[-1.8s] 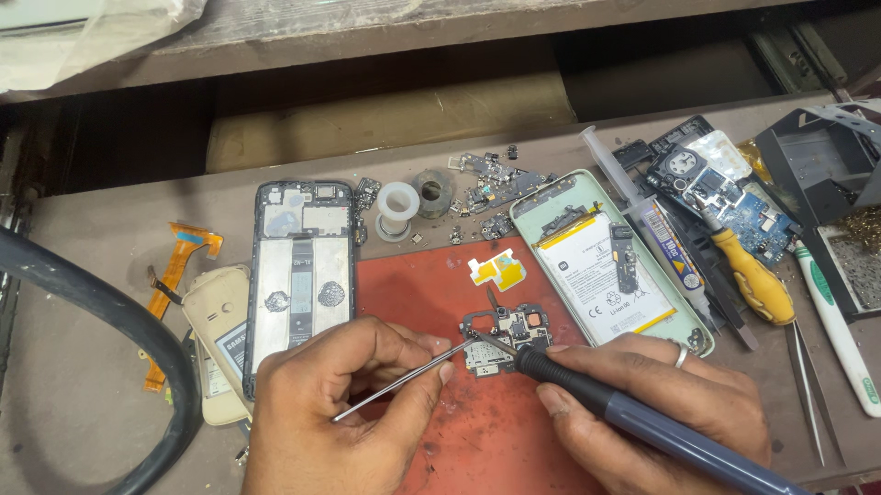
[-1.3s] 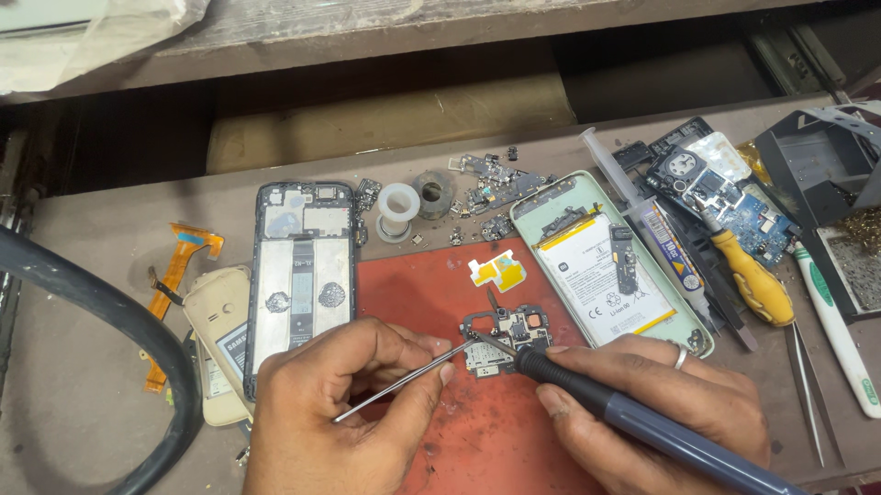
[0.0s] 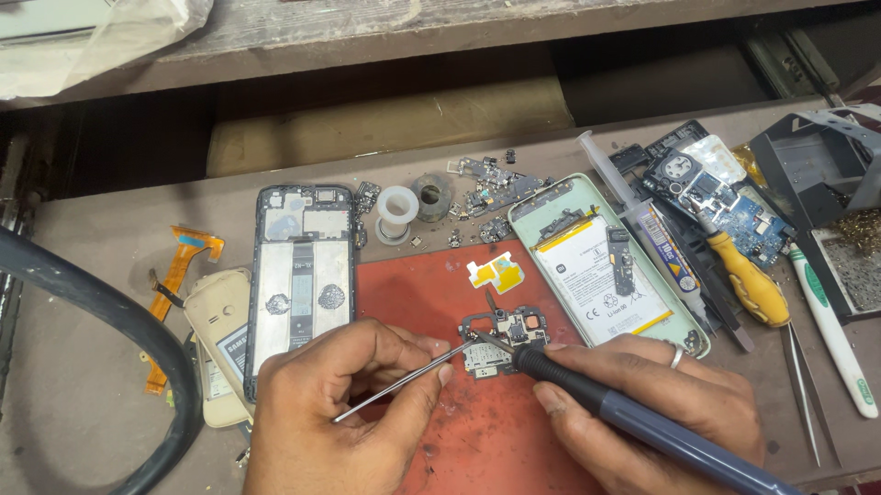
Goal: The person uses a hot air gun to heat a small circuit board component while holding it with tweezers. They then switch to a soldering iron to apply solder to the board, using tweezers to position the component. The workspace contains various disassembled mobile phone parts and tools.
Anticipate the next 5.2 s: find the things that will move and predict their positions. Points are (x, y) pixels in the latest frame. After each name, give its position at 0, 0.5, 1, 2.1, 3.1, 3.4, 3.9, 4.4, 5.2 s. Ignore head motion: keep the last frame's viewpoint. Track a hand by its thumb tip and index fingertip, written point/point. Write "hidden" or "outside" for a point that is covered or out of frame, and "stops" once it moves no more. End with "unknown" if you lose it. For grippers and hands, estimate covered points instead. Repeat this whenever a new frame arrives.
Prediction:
blue-handled soldering iron: (622, 411) (632, 413) (630, 413) (645, 415) (651, 416) (647, 418) (646, 420) (646, 420) (708, 418)
right hand: (547, 394)/(550, 350) (555, 395)/(562, 351) (552, 396)/(559, 351) (572, 391)/(579, 348) (576, 392)/(583, 351) (572, 393)/(580, 351) (570, 396)/(581, 352) (572, 394)/(582, 352) (627, 382)/(639, 343)

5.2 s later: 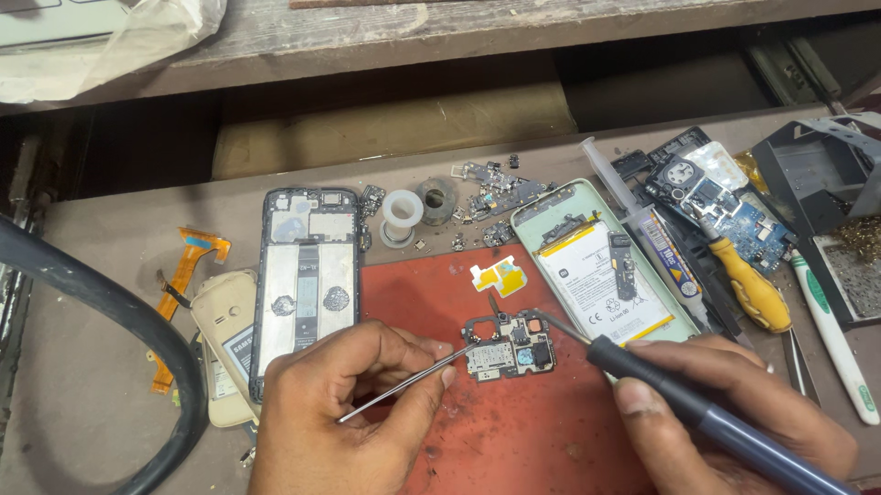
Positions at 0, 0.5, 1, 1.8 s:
blue-handled soldering iron: (706, 417) (708, 414) (722, 424) (744, 428)
curved metal tweezers: (406, 382) (411, 386) (411, 392) (507, 322)
left hand: (433, 378)/(432, 372) (449, 386)/(440, 365) (454, 388)/(447, 355) (532, 397)/(520, 328)
right hand: (627, 382)/(639, 343) (637, 378)/(654, 343) (641, 384)/(652, 346) (665, 388)/(675, 351)

